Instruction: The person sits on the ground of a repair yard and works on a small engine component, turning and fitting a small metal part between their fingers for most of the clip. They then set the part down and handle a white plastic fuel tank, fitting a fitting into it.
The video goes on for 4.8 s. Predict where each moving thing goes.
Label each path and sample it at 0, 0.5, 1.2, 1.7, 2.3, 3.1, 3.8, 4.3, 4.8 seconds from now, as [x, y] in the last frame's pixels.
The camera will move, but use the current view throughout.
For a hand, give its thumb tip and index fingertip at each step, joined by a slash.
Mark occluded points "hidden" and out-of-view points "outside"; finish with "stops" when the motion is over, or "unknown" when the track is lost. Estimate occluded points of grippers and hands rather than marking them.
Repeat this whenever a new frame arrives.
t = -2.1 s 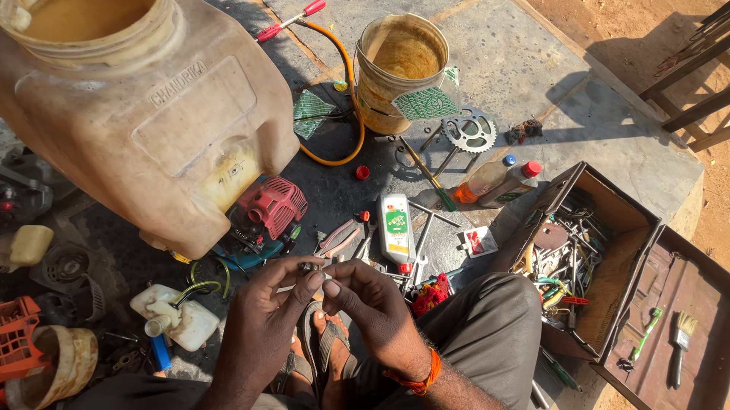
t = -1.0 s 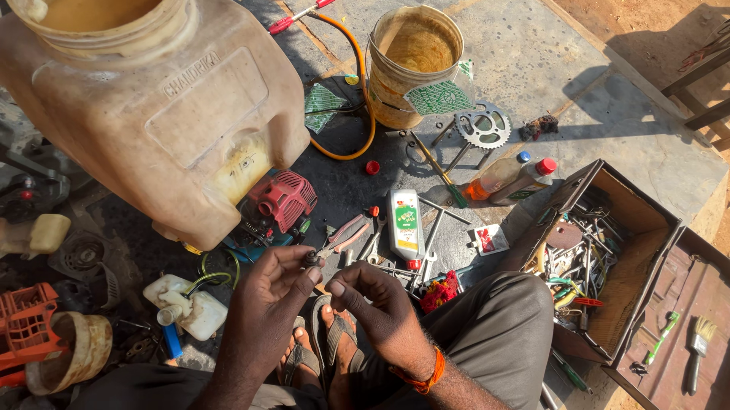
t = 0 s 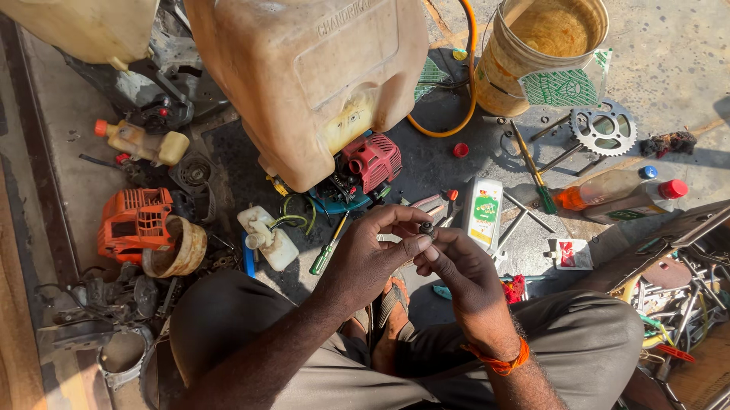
left hand: [428, 242]/[428, 224] [424, 240]/[432, 223] [423, 241]/[422, 227] [428, 246]/[427, 229] [422, 247]/[429, 234] [417, 241]/[419, 230] [426, 242]/[429, 225] [425, 244]/[432, 228] [429, 248]/[440, 234]
right hand: [431, 252]/[422, 241] [433, 253]/[422, 245] [430, 253]/[420, 246] [430, 256]/[427, 243] [448, 237]/[419, 260] [435, 246]/[418, 247] [439, 251]/[427, 249] [445, 245]/[421, 259] [452, 241]/[430, 268]

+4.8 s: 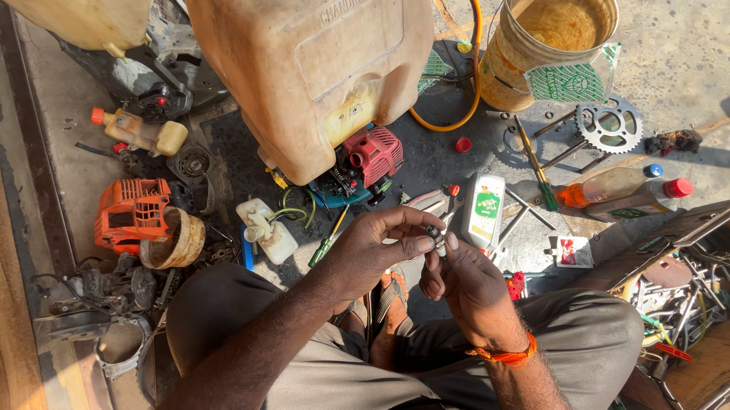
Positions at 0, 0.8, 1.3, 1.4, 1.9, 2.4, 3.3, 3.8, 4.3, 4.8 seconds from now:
spark plug: [437, 238] [432, 238] [389, 203] [384, 202] [378, 188] [375, 190] [366, 197] [370, 200] [371, 203] [354, 172]
left hand: [431, 245]/[442, 230] [428, 241]/[438, 229] [381, 194]/[393, 195] [374, 194]/[392, 193] [378, 183]/[381, 176] [363, 181]/[379, 187] [356, 186]/[392, 186] [361, 191]/[396, 192] [361, 191]/[383, 197] [356, 175]/[357, 164]
right hand: [454, 238]/[431, 265] [450, 242]/[423, 258] [423, 255]/[410, 264] [413, 264]/[405, 269] [390, 282]/[400, 282] stops

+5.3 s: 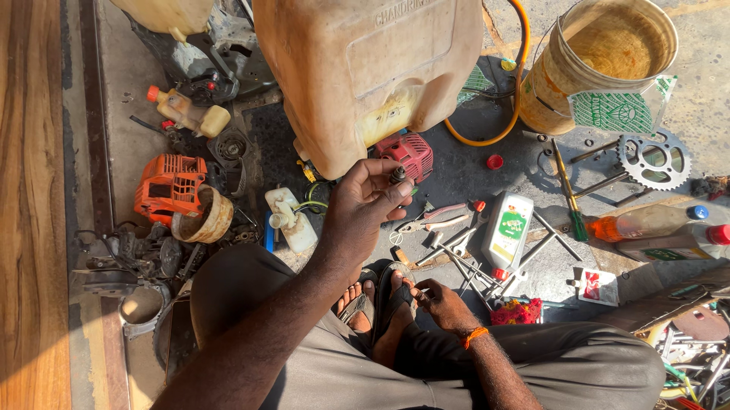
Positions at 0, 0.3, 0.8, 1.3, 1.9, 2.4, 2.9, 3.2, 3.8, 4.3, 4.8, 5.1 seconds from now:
spark plug: [398, 177] [401, 183] [407, 186] [411, 188] [436, 191] [445, 171] [422, 174] [417, 169] [436, 180] [438, 186] stops
left hand: [408, 183]/[399, 168] [413, 191]/[399, 173] [422, 195]/[405, 180] [426, 198]/[411, 182] [442, 199]/[441, 187] [451, 187]/[447, 176] [408, 179]/[421, 159] [402, 177]/[410, 151] [425, 189]/[427, 159] [426, 198]/[428, 167] stops
right hand: [403, 286]/[411, 286] [403, 286]/[411, 287] [401, 284]/[410, 286] [412, 263]/[408, 264] [446, 215]/[440, 198] [459, 211]/[459, 189] [433, 202]/[439, 181] [437, 183]/[427, 169] [456, 195]/[451, 185] [462, 192]/[445, 197] [453, 201]/[447, 192] [462, 188]/[447, 216]

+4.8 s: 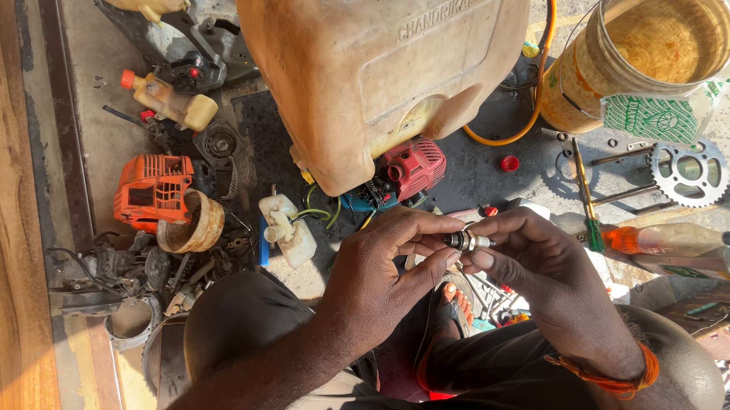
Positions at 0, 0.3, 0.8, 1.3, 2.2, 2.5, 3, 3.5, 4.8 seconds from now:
left hand: [451, 258]/[455, 224] [451, 259]/[458, 220] [451, 258]/[456, 221] [456, 256]/[454, 225] [450, 252]/[454, 221] [437, 247]/[447, 227] [436, 246]/[446, 229] [456, 261]/[460, 226] [442, 252]/[445, 225]
right hand: [482, 257]/[474, 239] [493, 239]/[470, 264] [488, 251]/[474, 249] [481, 256]/[471, 237] [494, 239]/[476, 249] [491, 248]/[475, 239] [487, 252]/[476, 240] [484, 257]/[488, 230] [475, 252]/[467, 233]

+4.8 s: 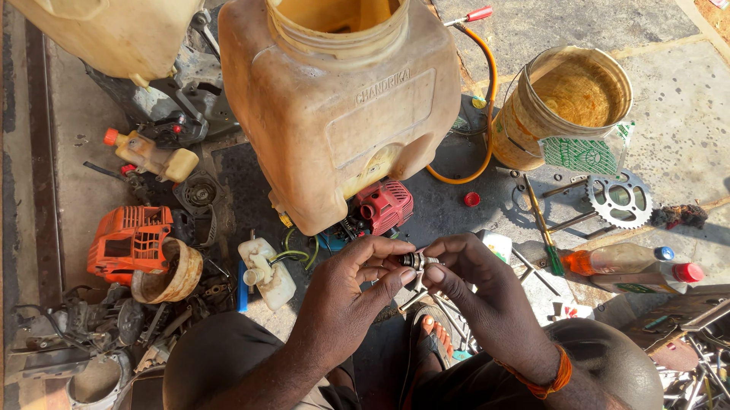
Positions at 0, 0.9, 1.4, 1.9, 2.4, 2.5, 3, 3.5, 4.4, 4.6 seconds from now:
right hand: [436, 274]/[430, 259] [445, 260]/[426, 287] [435, 277]/[427, 263] [436, 269]/[418, 286] [433, 279]/[413, 274] [438, 268]/[418, 284] [430, 280]/[417, 280] [431, 281]/[418, 270] [436, 280]/[426, 268] [436, 280]/[424, 267]

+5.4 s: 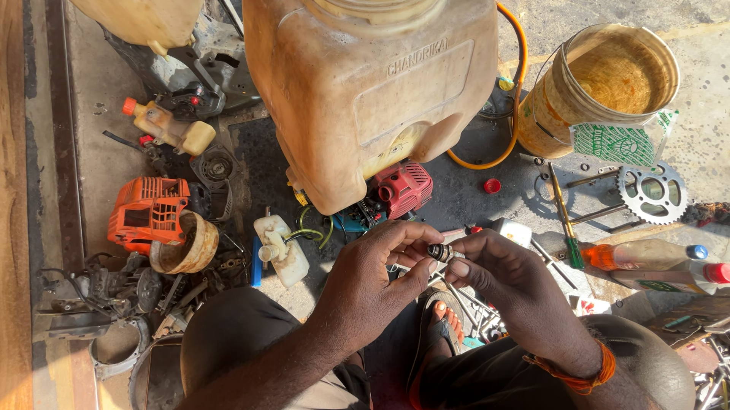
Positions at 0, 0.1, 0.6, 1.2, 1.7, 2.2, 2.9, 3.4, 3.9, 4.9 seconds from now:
left hand: [433, 265]/[437, 239] [433, 266]/[436, 240] [436, 269]/[438, 242] [434, 267]/[435, 240] [439, 273]/[437, 242] [437, 270]/[435, 243] [439, 267]/[427, 252] [438, 269]/[440, 239] [438, 272]/[438, 246] [432, 261]/[427, 239]
right hand: [459, 270]/[446, 258] [458, 270]/[447, 259] [461, 273]/[448, 262] [456, 275]/[449, 259] [469, 259]/[451, 277] [463, 268]/[451, 267] [463, 275]/[452, 269] [467, 266]/[454, 267] [465, 270]/[455, 269] [448, 265]/[422, 247]

